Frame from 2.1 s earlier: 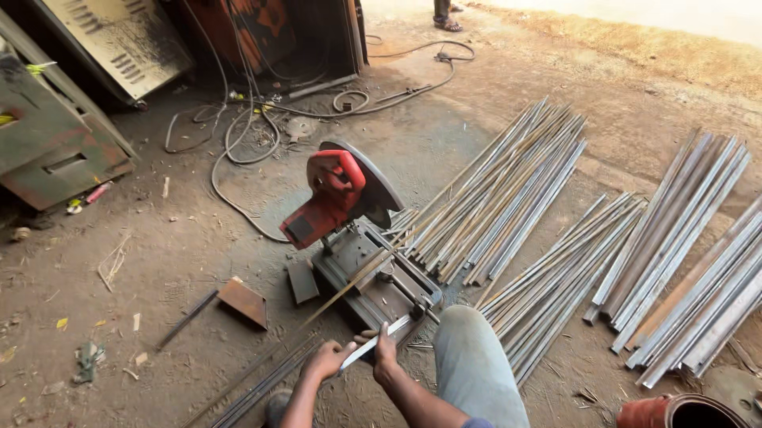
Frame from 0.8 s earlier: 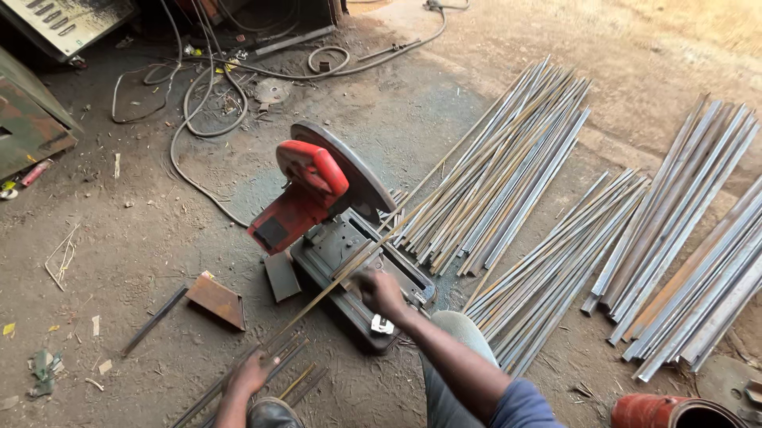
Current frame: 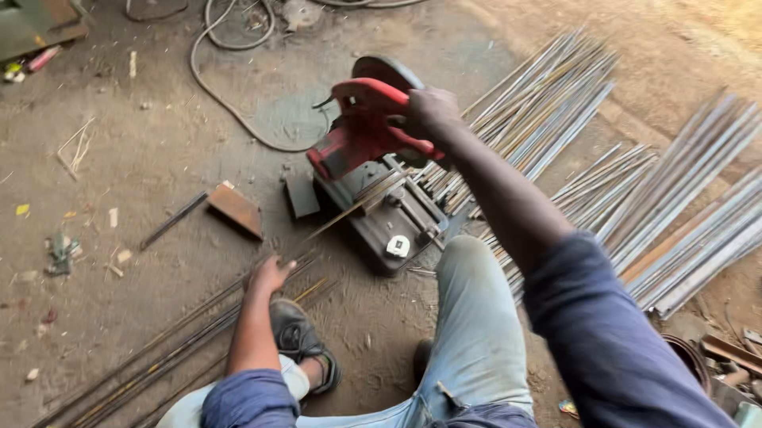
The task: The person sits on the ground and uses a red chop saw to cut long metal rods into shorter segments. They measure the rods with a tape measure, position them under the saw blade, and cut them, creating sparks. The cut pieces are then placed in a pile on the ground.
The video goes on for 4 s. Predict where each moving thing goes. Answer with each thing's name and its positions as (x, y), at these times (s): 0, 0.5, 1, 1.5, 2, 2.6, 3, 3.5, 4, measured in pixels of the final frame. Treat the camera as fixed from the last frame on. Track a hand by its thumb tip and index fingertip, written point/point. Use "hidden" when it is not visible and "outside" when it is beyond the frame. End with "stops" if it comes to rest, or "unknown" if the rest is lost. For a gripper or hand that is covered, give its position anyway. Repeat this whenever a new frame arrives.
red chop saw: (369, 140) (383, 148) (382, 136) (371, 147) (370, 152) (375, 153) (373, 150) (370, 155) (378, 163)
long thin metal rod: (307, 239) (315, 238) (320, 231) (312, 231) (308, 227) (311, 226) (311, 224) (307, 228) (305, 229)
left hand: (296, 261)/(277, 254) (295, 255)/(278, 246) (302, 247)/(289, 251) (306, 240)/(293, 242) (304, 244)/(290, 242) (306, 241)/(292, 241) (306, 237)/(294, 239) (302, 236)/(284, 236) (312, 258)/(283, 236)
right hand: (392, 125)/(416, 113) (433, 170)/(436, 160) (435, 159)/(442, 162) (440, 153)/(448, 173) (439, 145)/(450, 162) (442, 152)/(451, 166) (441, 154)/(448, 165) (433, 169)/(436, 182) (425, 182)/(430, 193)

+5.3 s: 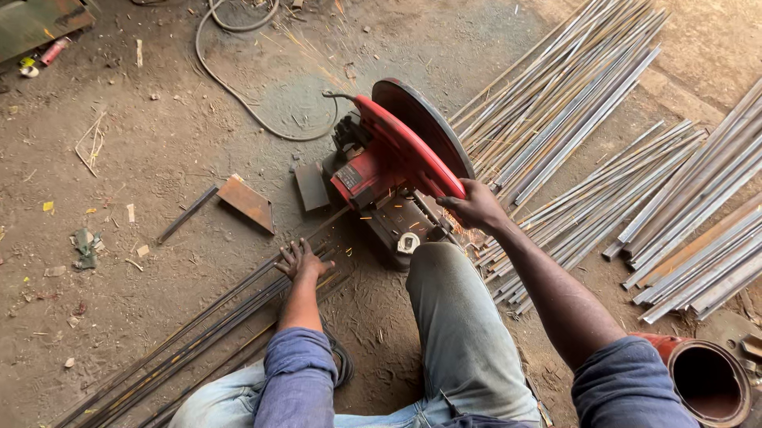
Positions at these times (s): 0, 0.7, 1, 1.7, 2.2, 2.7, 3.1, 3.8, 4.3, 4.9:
red chop saw: (387, 160) (390, 161) (393, 157) (417, 97) (444, 73) (435, 64) (432, 68) (420, 76) (404, 87) (367, 103)
short thin metal rod segment: hidden hidden hidden (570, 55) (524, 92) (550, 72) (522, 88) (500, 116) (500, 116) hidden
left hand: (335, 265)/(301, 237) (336, 265)/(301, 237) (342, 236)/(306, 222) (485, 99)/(449, 90) (454, 72)/(439, 57) (432, 44)/(414, 25) (430, 45)/(411, 26) (419, 54)/(404, 33) (423, 46)/(384, 8) (233, 251)/(211, 247)
right hand: (439, 200)/(445, 197) (440, 200)/(449, 193) (442, 200)/(449, 193) (469, 160)/(464, 158) (438, 155)/(434, 155) (456, 127)/(454, 130) (443, 127)/(441, 134) (465, 162)/(461, 166) (488, 185)/(481, 184) (415, 214)/(415, 207)

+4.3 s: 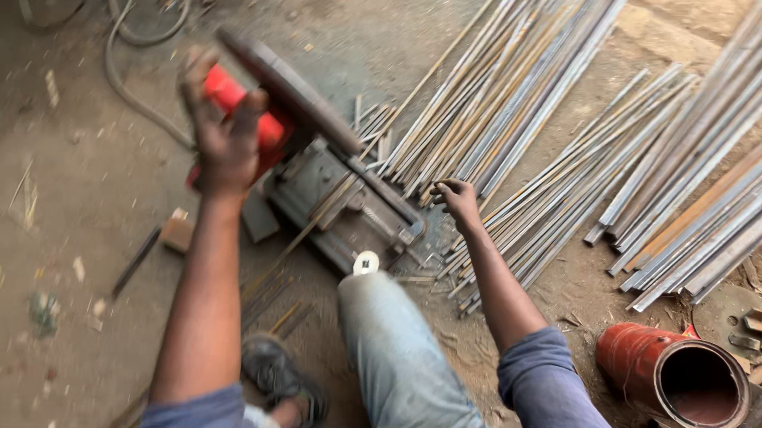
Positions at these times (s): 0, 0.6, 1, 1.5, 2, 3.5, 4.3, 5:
red chop saw: (280, 131) (260, 146) stops
white tape measure: (366, 264) (366, 264) (364, 259) (360, 263) (355, 265) (348, 269) (300, 271) (259, 302)
long thin metal rod: (289, 247) (289, 247) (279, 278) (283, 288) (304, 251) (309, 237) (295, 255) (295, 255)
left hand: (260, 102)/(210, 68) (189, 296)/(173, 292) (209, 347)/(187, 338) (214, 327)/(211, 339) (295, 268)/(286, 250) (310, 247)/(300, 239) (313, 270)/(295, 232) (277, 289)/(274, 282)
right hand: (440, 184)/(435, 182) (367, 226)/(369, 217) (364, 254)/(372, 246) (359, 252)/(364, 246) (358, 256)/(353, 248) (351, 254)/(353, 256) (319, 233)/(318, 239) (401, 213)/(383, 215)

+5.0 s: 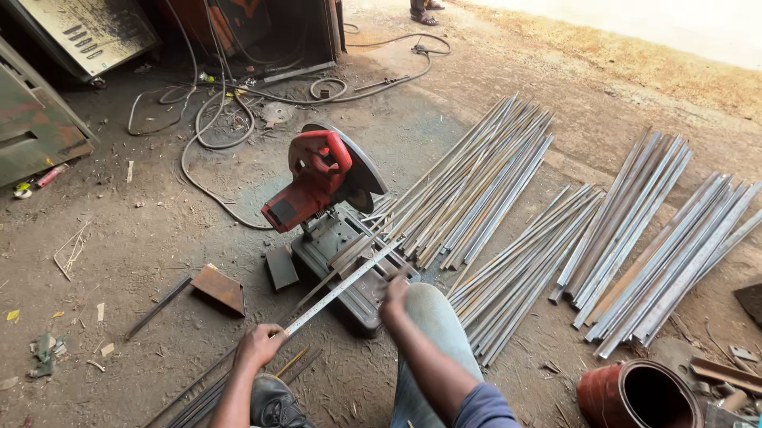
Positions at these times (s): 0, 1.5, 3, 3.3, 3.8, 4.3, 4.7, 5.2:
white tape measure: (274, 338) (235, 365) (292, 335) (280, 341) (288, 345) stops
small white chalk piece: hidden hidden hidden (365, 263) (338, 274) (344, 274) (344, 271) (368, 292)
left hand: (287, 333)/(284, 330) (256, 355)/(245, 361) (305, 322)/(292, 326) (290, 327)/(278, 330) (297, 331)/(286, 336) (297, 336)/(285, 339) (296, 334)/(285, 338) (298, 329)/(284, 327)
right hand: (404, 267)/(388, 271) (454, 222)/(450, 226) (394, 267)/(390, 263) (377, 268)/(374, 263) (353, 282)/(353, 278) (350, 280)/(351, 278) (361, 281)/(361, 284) (374, 286)/(379, 287)

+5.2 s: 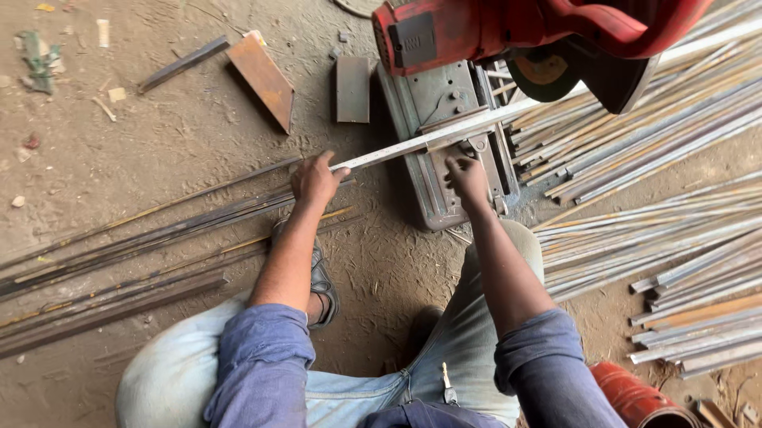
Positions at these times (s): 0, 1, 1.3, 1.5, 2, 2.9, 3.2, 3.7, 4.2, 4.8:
red chop saw: (482, 38) (482, 38) (482, 38) (482, 38) (482, 38) (487, 28) (459, 58) (477, 83) (496, 94) (429, 129)
white tape measure: (326, 171) (364, 200) (367, 200) (367, 205) (390, 204) (398, 228) stops
long thin metal rod: (357, 168) (357, 168) (357, 168) (357, 168) (357, 168) (344, 146) (340, 147) (348, 134) (306, 152) (430, 149)
left hand: (348, 169)/(332, 156) (378, 201)/(366, 179) (380, 198)/(366, 181) (389, 192)/(371, 177) (385, 174)/(368, 159) (326, 153)/(309, 153) (328, 150)/(315, 157) (339, 137)/(323, 140) (367, 140)/(353, 127) (356, 132)/(344, 124)
right hand: (450, 161)/(453, 163) (536, 145)/(527, 140) (475, 163)/(453, 166) (447, 171)/(422, 174) (394, 196)/(390, 193) (595, 6)/outside (543, 53)/(571, 25) (523, 170)/(533, 137) (493, 209)/(516, 155) (435, 228)/(431, 196)

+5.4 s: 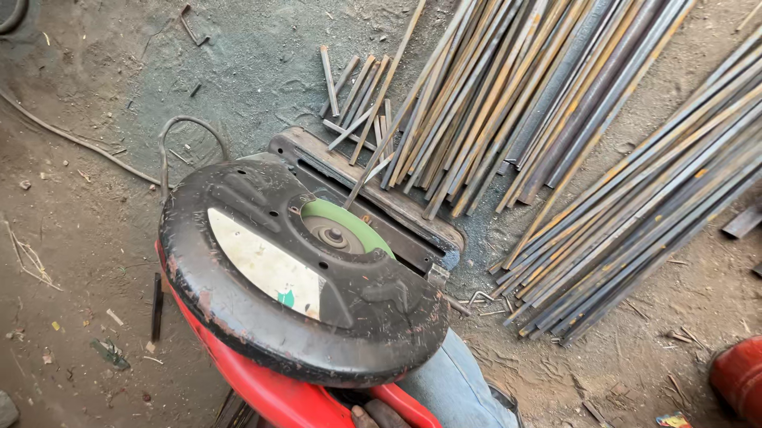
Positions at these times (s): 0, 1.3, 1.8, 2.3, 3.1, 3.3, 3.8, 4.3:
red chop saw: (304, 285) (284, 351) (282, 328) (285, 329) (277, 330) (279, 325) (285, 309) (288, 318)
long thin metal rod: (361, 184) hidden (296, 308) (296, 299) (278, 326) (282, 321) (281, 318) (288, 301)
left hand: (267, 283)/(262, 277) (300, 307)/(301, 305) (282, 333)/(286, 329) (284, 326)/(287, 329) (267, 342)/(268, 341) (273, 335)/(273, 335) (271, 334)/(271, 332) (282, 328)/(279, 330)
right hand: outside/(322, 392) outside/(368, 358) (413, 394)/(374, 359) (417, 399)/(380, 365) (393, 393)/(355, 370) (399, 389)/(357, 361) (408, 367)/(375, 340) (405, 380)/(375, 353)

